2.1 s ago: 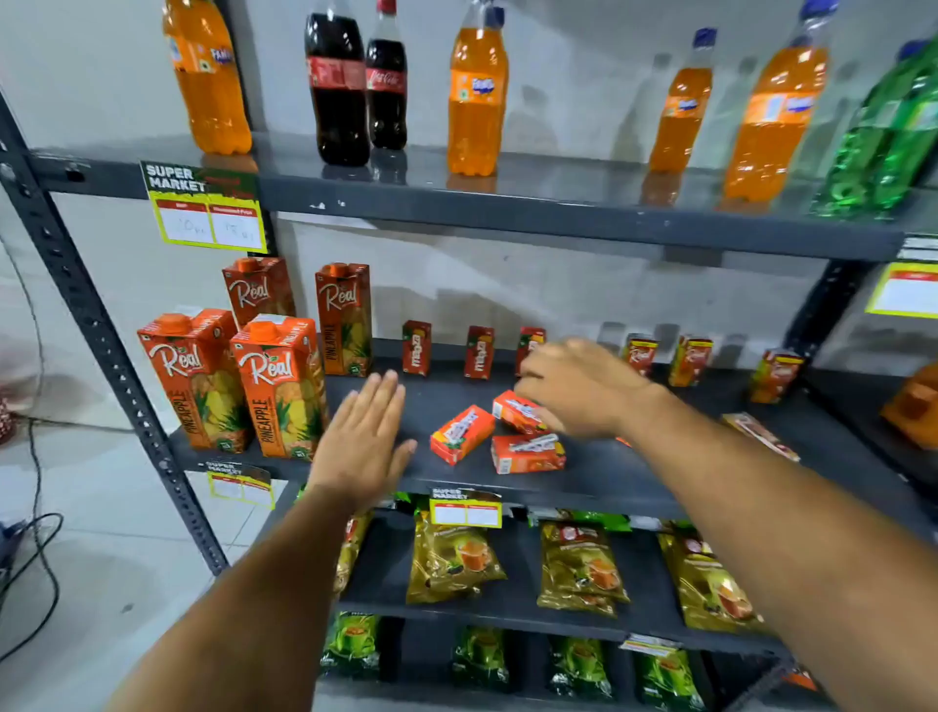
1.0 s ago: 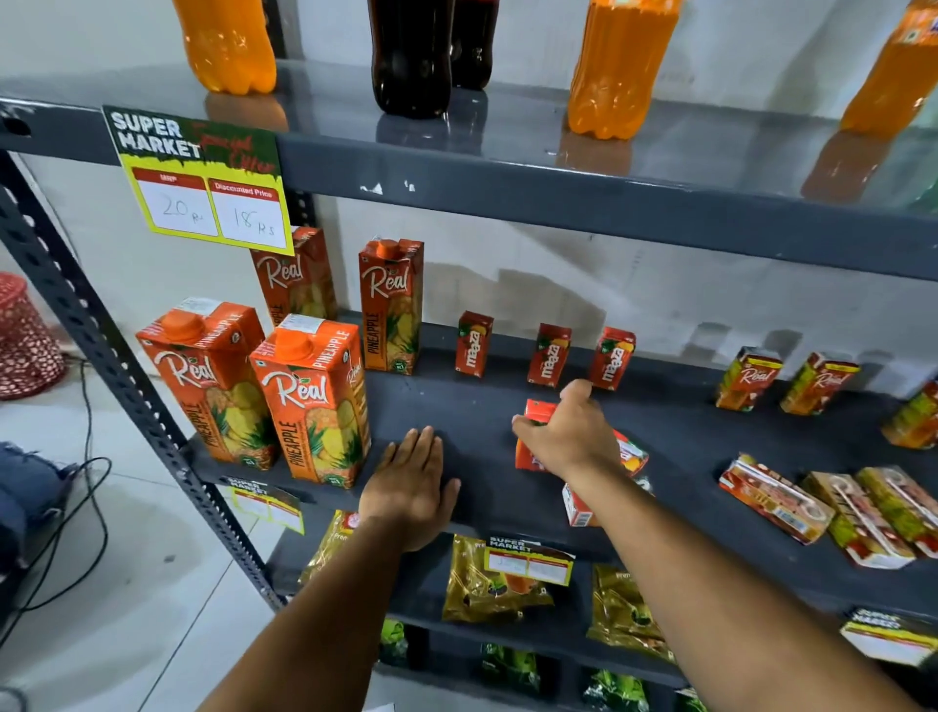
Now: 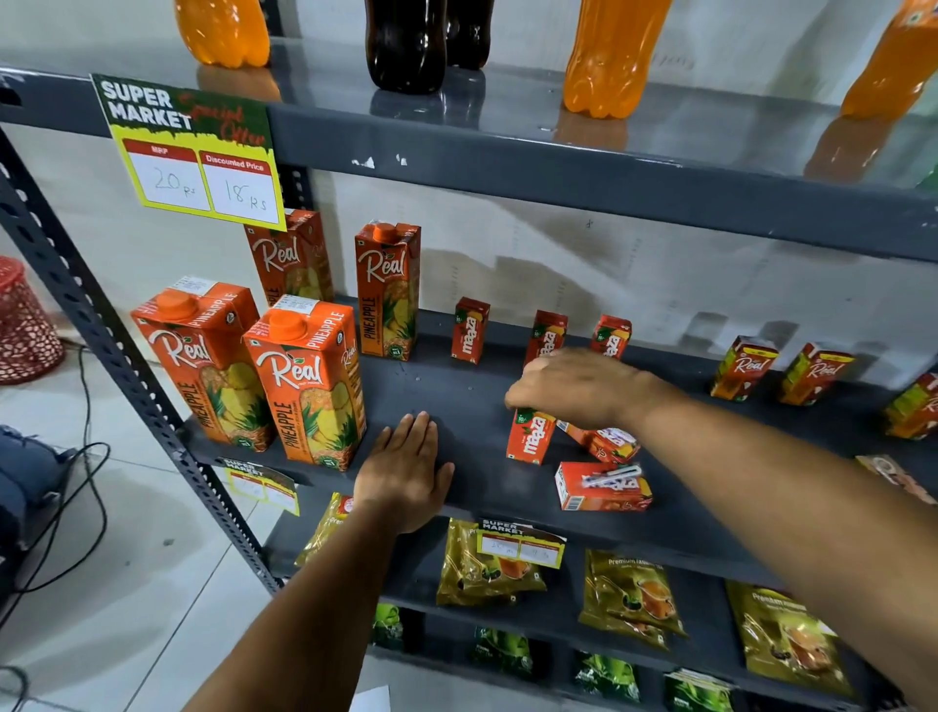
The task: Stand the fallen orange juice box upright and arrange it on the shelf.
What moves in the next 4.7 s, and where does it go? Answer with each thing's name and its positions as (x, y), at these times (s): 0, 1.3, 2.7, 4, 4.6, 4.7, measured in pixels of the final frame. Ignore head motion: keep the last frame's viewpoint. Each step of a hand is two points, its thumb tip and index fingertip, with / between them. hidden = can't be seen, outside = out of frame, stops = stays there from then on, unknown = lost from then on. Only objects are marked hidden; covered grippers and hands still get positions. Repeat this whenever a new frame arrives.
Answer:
small orange Maaza juice box: (601, 439) (610, 420) stops
small orange Maaza juice box: (604, 486) (604, 486) (612, 490) (676, 450) stops
left hand: (450, 458)/(430, 415) (450, 459)/(430, 415) (451, 460)/(429, 418) (448, 459)/(429, 418) (643, 550)/(634, 500) (721, 560)/(706, 511)
right hand: (545, 407)/(516, 404) (624, 397)/(593, 382) (635, 518)/(617, 454) (681, 386)/(713, 358) (786, 531)/(788, 484) (786, 536)/(785, 490)

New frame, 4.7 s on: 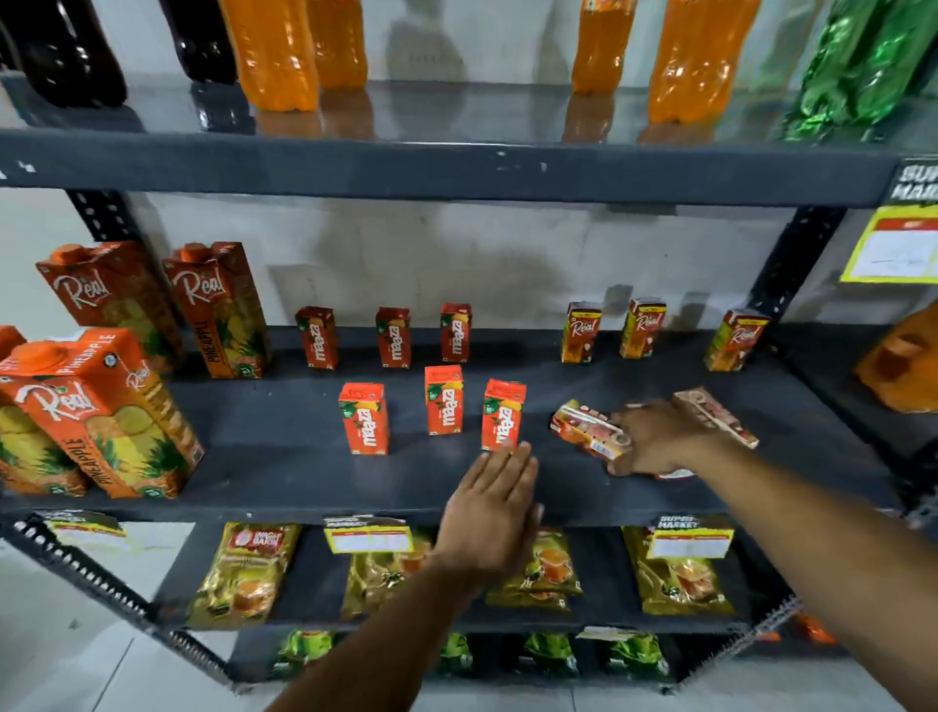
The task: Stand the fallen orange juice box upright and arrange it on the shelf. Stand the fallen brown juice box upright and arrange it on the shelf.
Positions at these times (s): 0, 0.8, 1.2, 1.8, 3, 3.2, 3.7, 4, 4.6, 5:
small brown Real juice box: (591, 430) (591, 404) (589, 397) (568, 385) (578, 417) (576, 411) (605, 388) stops
small brown Real juice box: (673, 470) (673, 470) (673, 470) (673, 470) (673, 470) (673, 470) (673, 470) (673, 470) (657, 432) (674, 420)
left hand: (535, 508)/(529, 466) (584, 490)/(553, 444) (584, 490)/(553, 444) (581, 489)/(552, 445) (583, 488)/(553, 443) (581, 489)/(553, 444) (583, 488)/(554, 444) (588, 485)/(555, 444) (611, 475)/(589, 430) (617, 477)/(588, 433)
right hand: (605, 475)/(614, 435) (598, 378)/(553, 373) (603, 382)/(560, 365) (587, 393)/(576, 361) (537, 390)/(556, 377) (546, 393)/(546, 379) (629, 374)/(586, 354) (626, 363)/(583, 342) (651, 470)/(695, 472) (687, 392)/(661, 372)

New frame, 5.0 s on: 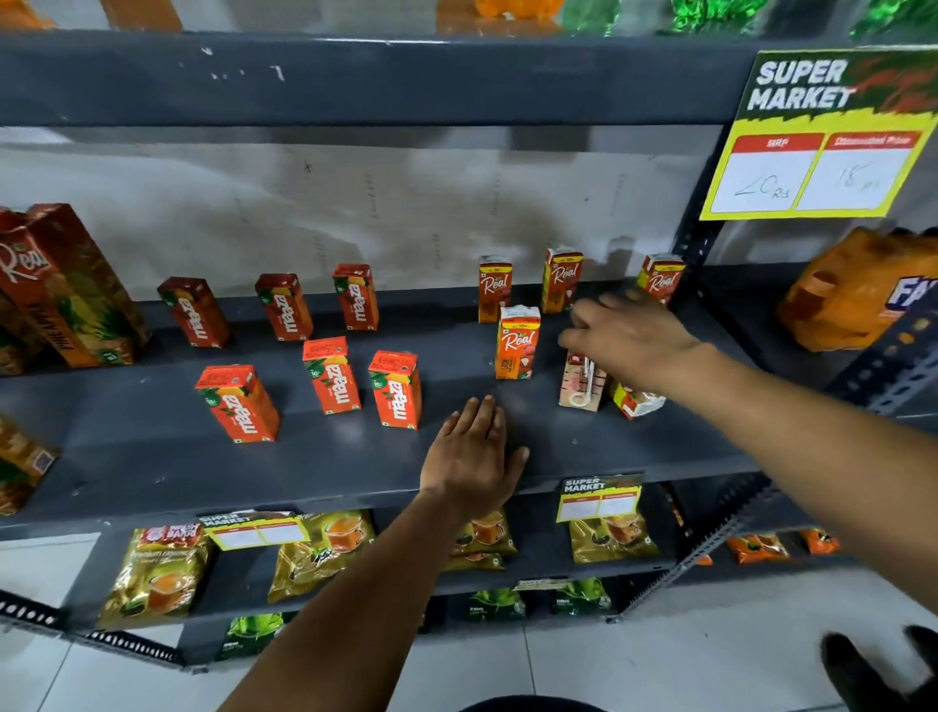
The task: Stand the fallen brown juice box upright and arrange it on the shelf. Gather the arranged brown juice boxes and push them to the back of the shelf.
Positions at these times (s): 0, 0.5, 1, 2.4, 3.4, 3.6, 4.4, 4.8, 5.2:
small brown Real juice box: (516, 342) (516, 342) (516, 342) (516, 342) (516, 342) (518, 343) (543, 378) (546, 377) (603, 406)
small brown Real juice box: (583, 379) (583, 377) (586, 371) (586, 371) (586, 371) (586, 371) (593, 374) (592, 376) (651, 403)
small brown Real juice box: (636, 398) (636, 398) (636, 398) (651, 364) (673, 352) (665, 355) (642, 356) (643, 365) (706, 396)
left hand: (523, 444)/(497, 398) (523, 445)/(498, 400) (524, 445)/(498, 399) (524, 445)/(498, 401) (556, 414)/(482, 345) (560, 399)/(506, 318) (581, 406)/(554, 367) (579, 412)/(555, 376) (641, 444)/(604, 402)
right hand: (592, 349)/(567, 329) (606, 358)/(558, 337) (584, 293)/(625, 305) (673, 341)/(626, 316) (669, 388)/(672, 317) (646, 398)/(641, 358) (612, 410)/(606, 363) (608, 416)/(603, 377) (662, 447)/(657, 406)

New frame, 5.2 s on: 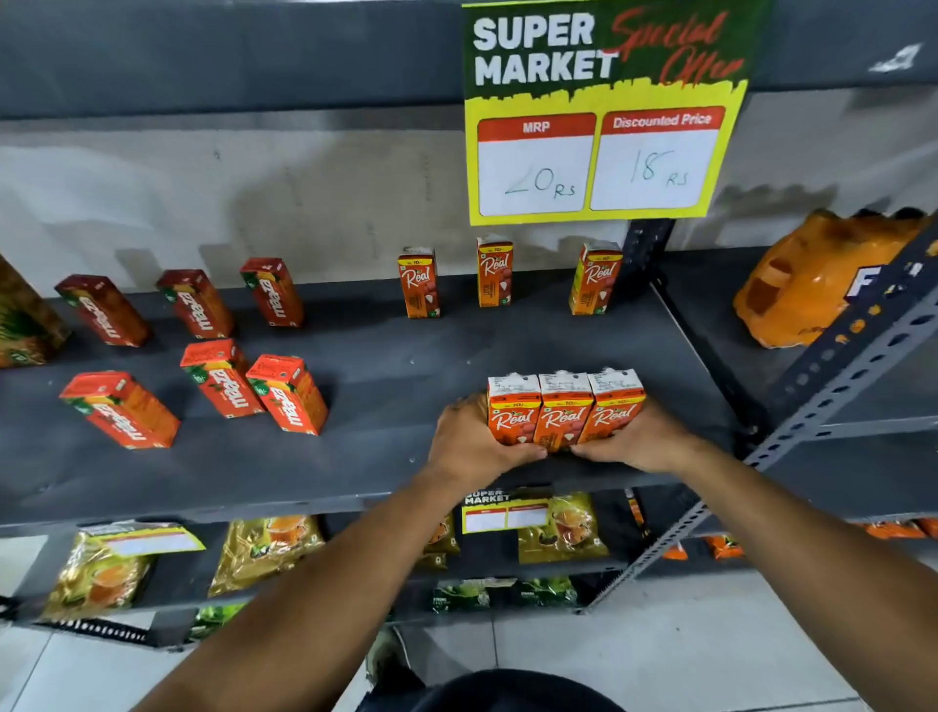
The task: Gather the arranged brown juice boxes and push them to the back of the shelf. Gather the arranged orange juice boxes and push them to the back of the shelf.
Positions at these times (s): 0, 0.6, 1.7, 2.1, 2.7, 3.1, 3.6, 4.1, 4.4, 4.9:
small orange Maaza juice box: (120, 410) (120, 410) (120, 410) (119, 409) (166, 385) (141, 409) (100, 456) (97, 461) (96, 460) (22, 482)
small orange Maaza juice box: (221, 377) (221, 377) (221, 377) (221, 377) (216, 378) (180, 411) (146, 454) (146, 461) (147, 460) (79, 477)
small orange Maaza juice box: (289, 393) (289, 393) (289, 393) (288, 393) (275, 370) (236, 411) (211, 449) (211, 457) (212, 455) (136, 472)
small brown Real juice box: (514, 411) (523, 424) (529, 432) stops
small brown Real juice box: (563, 410) (573, 423) stops
small brown Real juice box: (613, 405) (623, 417) stops
left hand: (547, 454)/(517, 407) (563, 465)/(517, 421) (112, 467)/(0, 449) (137, 445)/(123, 387) (190, 429)/(195, 379) (168, 454)/(182, 404) (131, 508)/(145, 439) (122, 510)/(129, 459) (126, 513)/(134, 461) outside
right hand: (573, 457)/(570, 412) (581, 467)/(582, 429) (445, 590)/(430, 554) (279, 438)/(311, 371) (253, 421)/(251, 387) (188, 465)/(212, 416) (166, 503)/(167, 436) (149, 505)/(192, 446) (147, 506)/(182, 447) (186, 566)/(236, 440)

